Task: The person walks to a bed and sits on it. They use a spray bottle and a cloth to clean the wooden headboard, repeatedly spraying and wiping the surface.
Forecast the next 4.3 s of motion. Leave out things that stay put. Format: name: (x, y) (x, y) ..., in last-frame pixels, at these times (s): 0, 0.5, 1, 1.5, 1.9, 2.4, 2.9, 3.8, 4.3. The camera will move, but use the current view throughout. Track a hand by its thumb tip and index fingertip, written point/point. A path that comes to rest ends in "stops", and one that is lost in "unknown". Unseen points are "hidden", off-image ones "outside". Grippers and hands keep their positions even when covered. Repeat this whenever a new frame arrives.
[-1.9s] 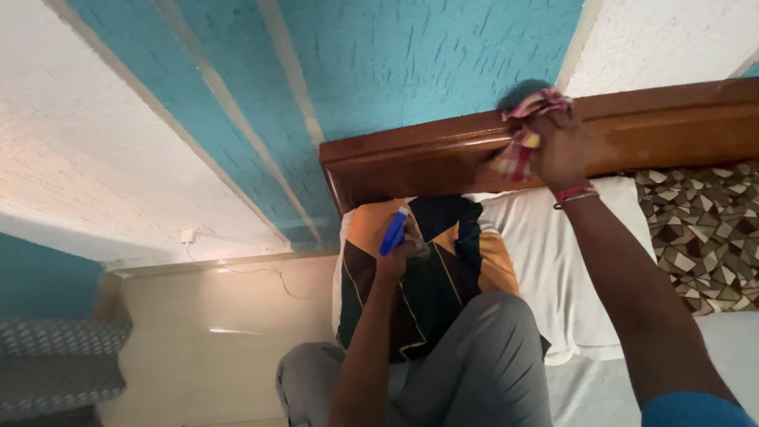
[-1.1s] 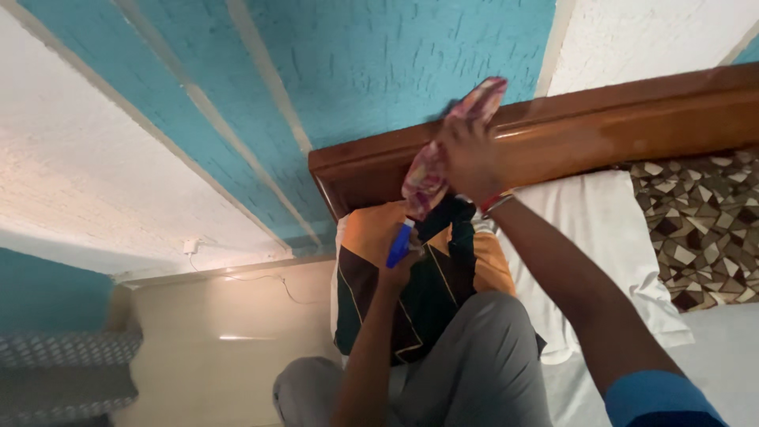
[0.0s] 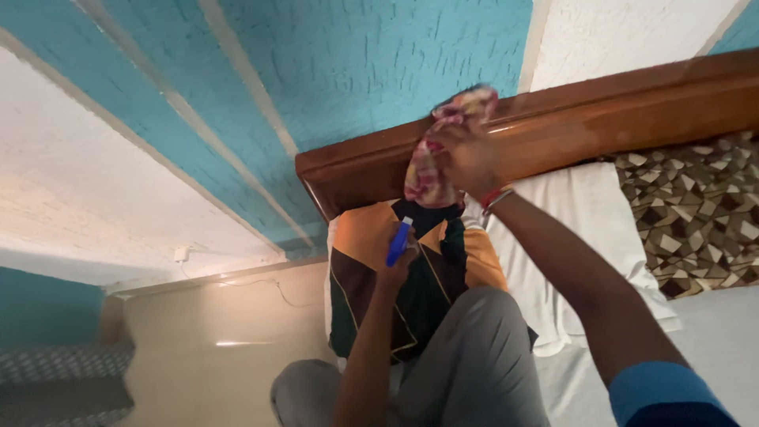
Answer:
spray bottle with blue nozzle: (402, 243) (398, 242) (401, 233) (412, 231) (407, 231) (403, 231) (407, 222) (401, 220) (407, 218)
pink checked cloth: (442, 142) (519, 130) (539, 127) (454, 147) (471, 140) (558, 123) (530, 131) (512, 141) (523, 137)
left hand: (414, 250)/(410, 232) (412, 249)/(409, 231) (410, 243)/(411, 223) (420, 239)/(419, 219) (415, 241)/(413, 221) (414, 240)/(412, 220) (418, 231)/(415, 213) stops
right hand: (440, 155)/(433, 139) (546, 103)/(549, 95) (575, 91)/(594, 85) (458, 119)/(475, 110) (484, 123)/(494, 104) (577, 89)/(589, 85) (545, 107)/(556, 96) (536, 121)/(546, 106) (539, 118)/(558, 104)

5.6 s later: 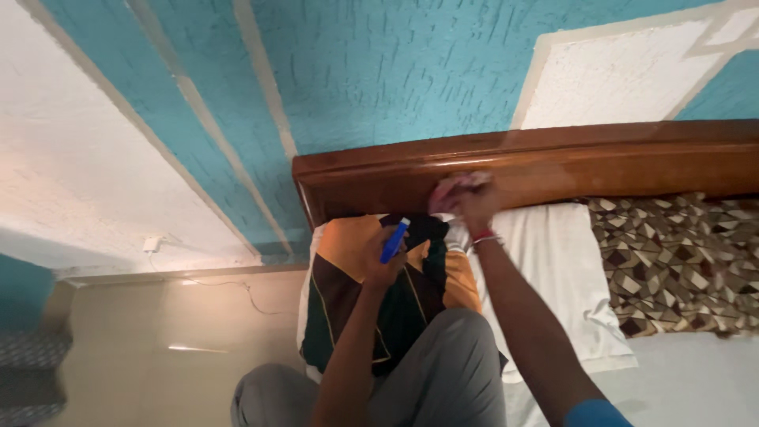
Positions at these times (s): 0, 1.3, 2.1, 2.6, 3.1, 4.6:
spray bottle with blue nozzle: (396, 243) (389, 242) (383, 245) (366, 243) (388, 228) (373, 236)
pink checked cloth: (457, 191) (441, 167) (394, 152) (465, 148) (417, 155) (442, 163)
left hand: (403, 255)/(404, 235) (398, 253)/(399, 234) (394, 258)/(393, 236) (379, 250)/(376, 232) (401, 240)/(397, 221) (386, 242)/(382, 226)
right hand: (464, 181)/(473, 176) (485, 155)/(478, 146) (384, 182)/(378, 171) (450, 170)/(451, 159) (407, 183)/(406, 173) (428, 178)/(431, 167)

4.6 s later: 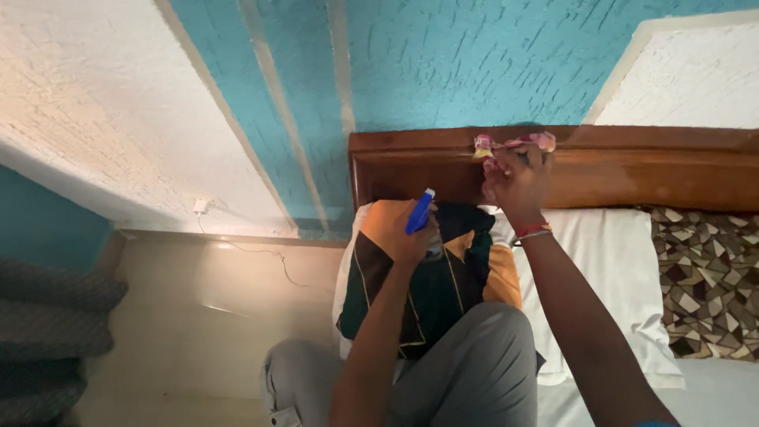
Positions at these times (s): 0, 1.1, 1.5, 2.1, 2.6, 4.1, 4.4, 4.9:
spray bottle with blue nozzle: (423, 219) (425, 221) (423, 221) (420, 222) (417, 220) (405, 229) (461, 236) (457, 239)
pink checked cloth: (508, 152) (507, 153) (506, 153) (499, 157) (457, 136) (531, 141) (570, 142) (572, 141)
left hand: (436, 227)/(434, 210) (439, 233)/(436, 213) (435, 231)/(435, 214) (432, 231)/(431, 215) (430, 225)/(428, 212) (417, 229)/(414, 216) (468, 243)/(465, 223) (463, 246)/(459, 223)
right hand: (490, 165)/(496, 154) (487, 166)/(495, 153) (487, 168)/(492, 155) (489, 160)/(496, 146) (439, 161)/(441, 131) (511, 159)/(517, 135) (555, 151)/(572, 133) (563, 154)/(577, 134)

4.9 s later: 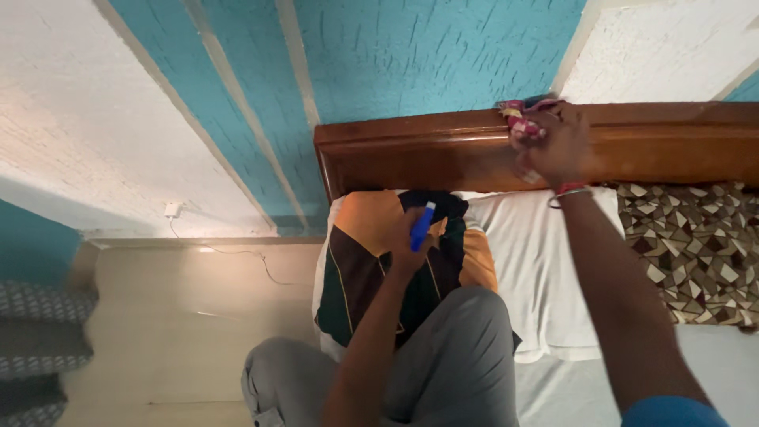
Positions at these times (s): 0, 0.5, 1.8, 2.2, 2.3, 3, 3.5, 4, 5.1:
spray bottle with blue nozzle: (422, 229) (411, 228) (409, 226) (397, 227) (393, 225) (415, 230) (407, 226) (405, 220) (393, 230)
pink checked cloth: (525, 126) (539, 128) (424, 127) (420, 138) (434, 140) (454, 138) (414, 151) (452, 119) (491, 123)
left hand: (430, 236)/(424, 213) (421, 237)/(417, 217) (418, 236)/(412, 212) (411, 237)/(406, 214) (408, 236)/(401, 213) (421, 237)/(414, 212) (417, 236)/(413, 212) (418, 233)/(412, 212) (406, 235)/(399, 219)
right hand: (518, 139)/(530, 118) (537, 126)/(550, 114) (419, 142)/(418, 121) (417, 153)/(415, 136) (433, 155)/(430, 140) (446, 150)/(446, 127) (410, 166)/(407, 148) (440, 134)/(446, 116) (484, 142)/(486, 123)

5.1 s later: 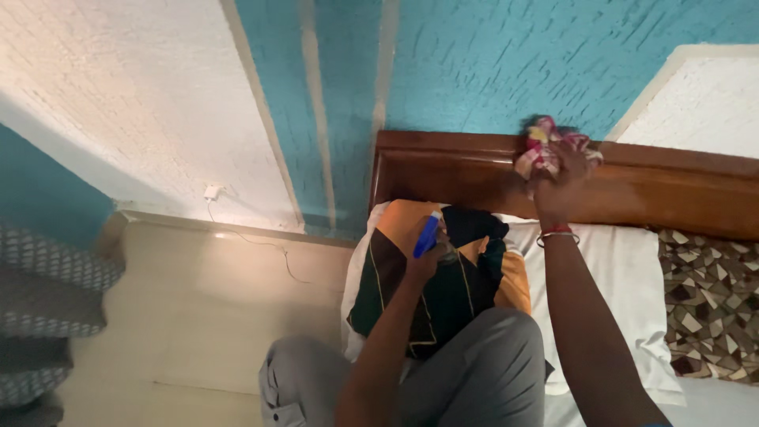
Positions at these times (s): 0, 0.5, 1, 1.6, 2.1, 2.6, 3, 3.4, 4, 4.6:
spray bottle with blue nozzle: (433, 240) (435, 236) (433, 238) (418, 237) (435, 233) (449, 240) (431, 265) (413, 294) (412, 271) (418, 238)
pink checked cloth: (548, 148) (444, 140) (449, 138) (501, 137) (564, 142) (565, 139) (561, 139) (547, 145) (478, 142) (471, 135)
left hand: (445, 246)/(441, 229) (446, 248)/(443, 226) (446, 249)/(440, 227) (431, 247)/(429, 231) (448, 241)/(446, 227) (461, 247)/(460, 230) (449, 266)/(445, 255) (430, 287)/(428, 272) (425, 274)/(424, 265) (429, 247)/(423, 239)
right hand: (538, 166)/(544, 148) (430, 160)/(430, 146) (430, 157)/(429, 145) (500, 156)/(496, 142) (565, 156)/(561, 143) (548, 151)/(559, 144) (543, 152)/(555, 143) (532, 156)/(540, 144) (467, 152)/(472, 143) (459, 148)/(471, 132)

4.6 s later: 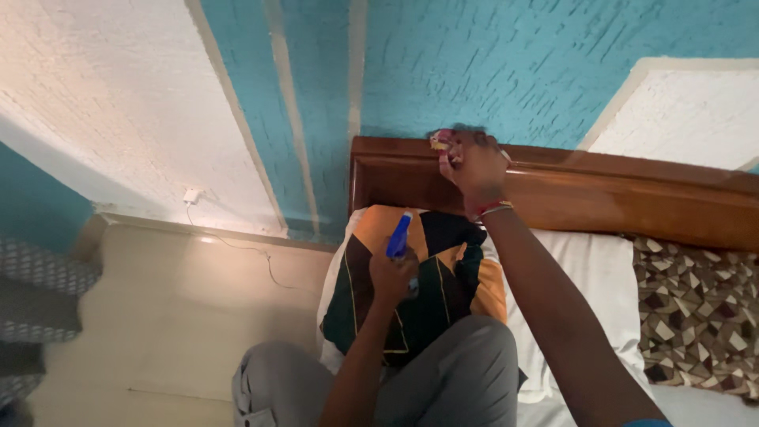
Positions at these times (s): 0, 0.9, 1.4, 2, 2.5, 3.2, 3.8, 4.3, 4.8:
spray bottle with blue nozzle: (402, 247) (429, 207) (437, 212) (415, 210) (414, 220) (383, 228) (389, 231) (384, 230) (394, 230)
pink checked cloth: (455, 146) (460, 151) (459, 152) (457, 151) (455, 166) (413, 169) (365, 151) (411, 160) (520, 167)
left hand: (413, 256)/(407, 248) (442, 216)/(430, 206) (449, 222)/(440, 199) (431, 220)/(426, 205) (428, 229)/(423, 209) (393, 224)/(392, 216) (402, 234)/(399, 220) (398, 230)/(392, 222) (406, 227)/(404, 217)
right hand: (443, 158)/(456, 143) (448, 163)/(451, 147) (444, 165)/(451, 149) (444, 165)/(449, 148) (468, 145)/(463, 140) (402, 161)/(404, 149) (357, 159)/(360, 149) (403, 156)/(406, 150) (523, 169)/(530, 156)

